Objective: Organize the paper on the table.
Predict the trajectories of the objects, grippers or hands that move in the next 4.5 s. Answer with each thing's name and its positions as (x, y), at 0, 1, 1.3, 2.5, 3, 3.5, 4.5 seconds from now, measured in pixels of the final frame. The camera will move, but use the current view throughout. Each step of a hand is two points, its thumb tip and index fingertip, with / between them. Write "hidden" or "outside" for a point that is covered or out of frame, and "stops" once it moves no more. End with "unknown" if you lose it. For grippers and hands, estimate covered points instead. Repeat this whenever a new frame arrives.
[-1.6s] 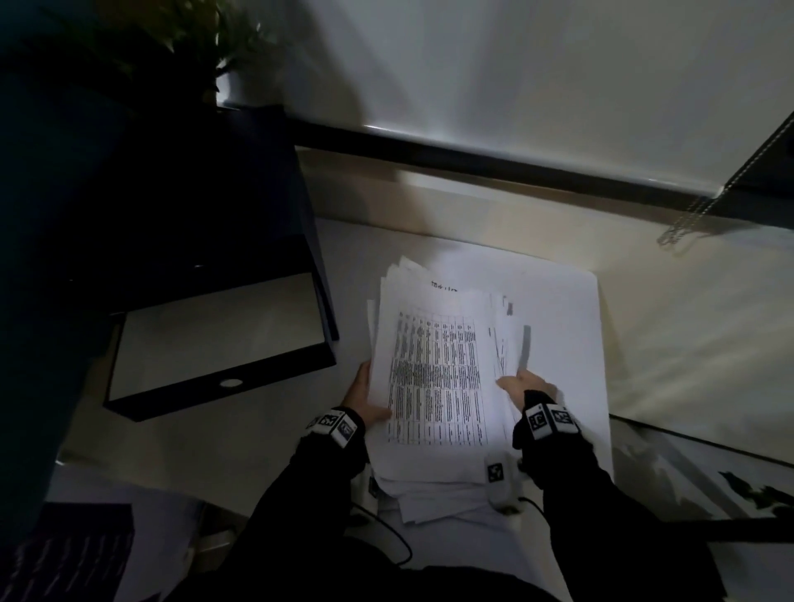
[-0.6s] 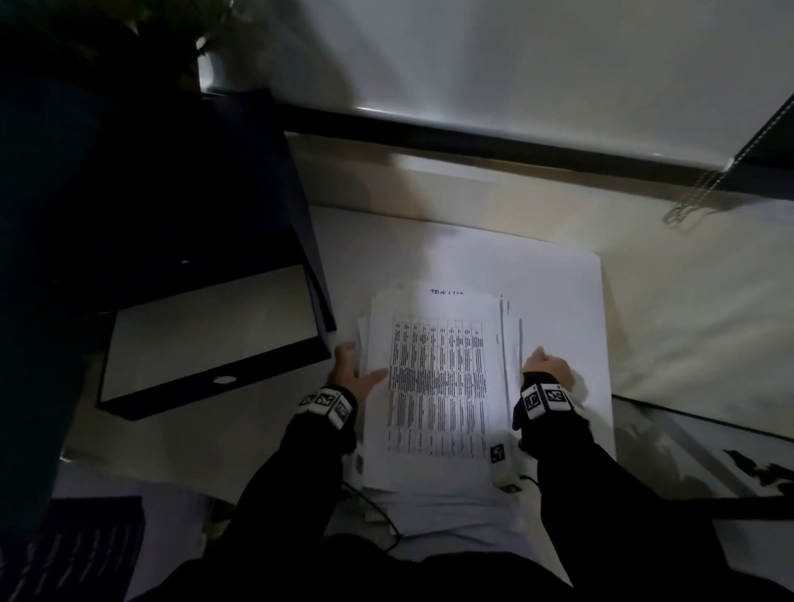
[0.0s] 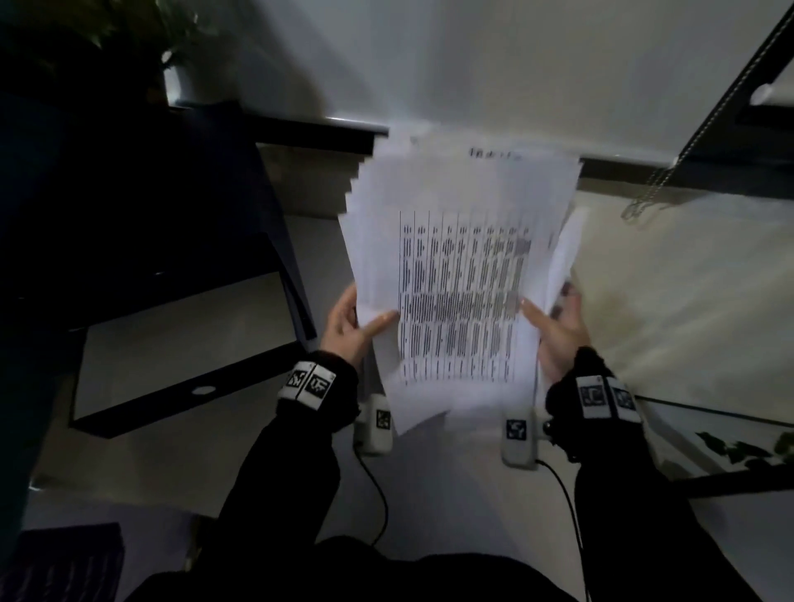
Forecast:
stack of printed white papers: (459, 283) (475, 268) (480, 262) (447, 274) (449, 269) (445, 262) (460, 256)
left hand: (394, 319)/(381, 280) (429, 279)/(394, 251) (452, 261)/(371, 208) (422, 266)/(410, 242) (418, 259)/(405, 233) (384, 222)/(371, 222) (386, 173)/(376, 184)
right hand: (519, 302)/(543, 279) (568, 244)/(569, 251) (556, 250)/(566, 230) (444, 229)/(444, 136) (493, 171)/(541, 96) (509, 244)/(516, 230) (541, 162)/(541, 183)

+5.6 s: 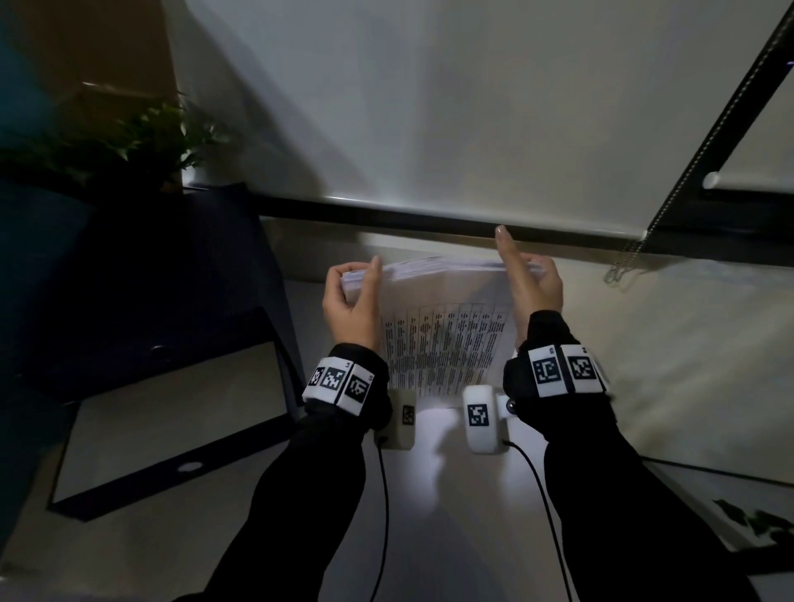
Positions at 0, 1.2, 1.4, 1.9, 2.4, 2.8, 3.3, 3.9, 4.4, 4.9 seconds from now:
stack of printed white papers: (442, 335) (445, 333) (440, 331) (438, 329) (442, 352) (496, 301) (456, 364) (462, 373) (458, 375) (459, 362)
left hand: (379, 265)/(368, 271) (412, 308)/(392, 286) (408, 304)/(395, 286) (404, 298)/(398, 289) (413, 362)/(400, 348) (383, 335)/(379, 320) (362, 334)/(353, 342) (358, 331)/(359, 335) (406, 378)/(375, 364) (393, 373)/(374, 372)
right hand: (507, 236)/(515, 253) (510, 277)/(526, 220) (505, 292)/(517, 222) (490, 290)/(472, 216) (483, 285)/(464, 293) (604, 290)/(603, 275) (537, 336)/(547, 335) (553, 320)/(560, 327) (517, 378)/(534, 360) (518, 385)/(527, 375)

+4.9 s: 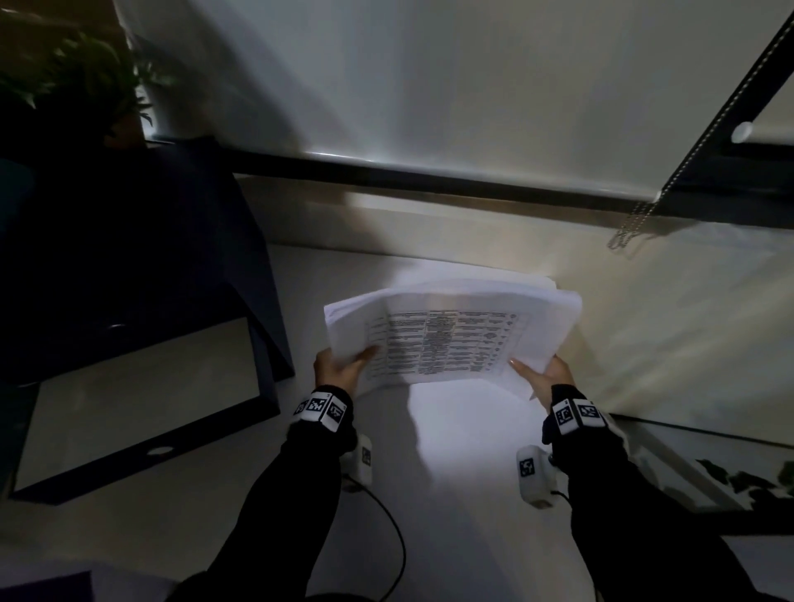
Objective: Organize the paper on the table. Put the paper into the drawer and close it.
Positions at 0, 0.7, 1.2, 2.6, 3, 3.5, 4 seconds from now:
stack of printed white papers: (449, 335) (438, 320) (427, 337) (190, 257) (187, 449) (119, 469) (126, 397)
left hand: (378, 348)/(359, 345) (392, 349)/(371, 372) (360, 372)/(341, 367) (50, 317)/(77, 293) (40, 484)/(58, 491) outside (13, 417)/(27, 400)
right hand: (510, 359)/(520, 348) (472, 350)/(469, 343) (451, 362)/(458, 325) (284, 259)/(278, 234) (249, 415)/(258, 357) (202, 438)/(231, 461) (193, 377)/(190, 389)

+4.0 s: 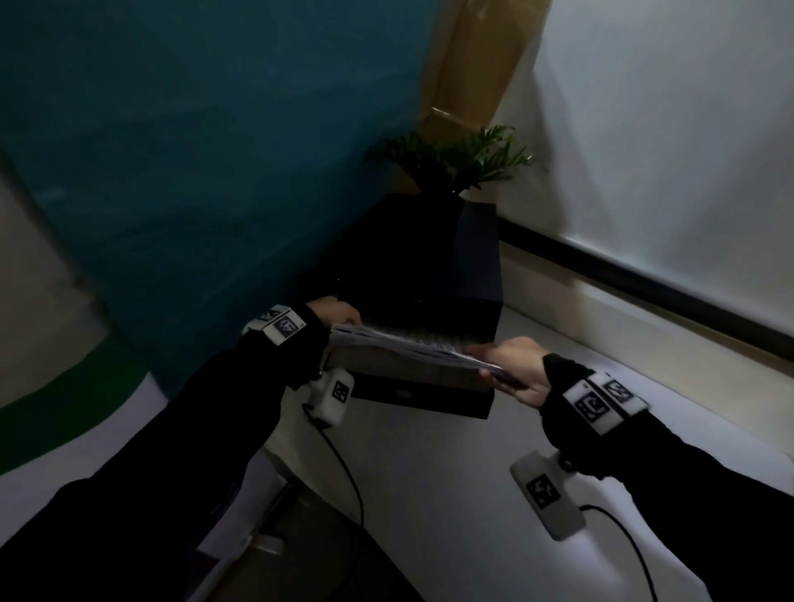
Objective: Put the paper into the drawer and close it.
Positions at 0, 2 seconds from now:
left hand: (354, 324)/(352, 319) (387, 301)/(385, 273)
right hand: (468, 353)/(466, 360) (504, 318)/(485, 333)

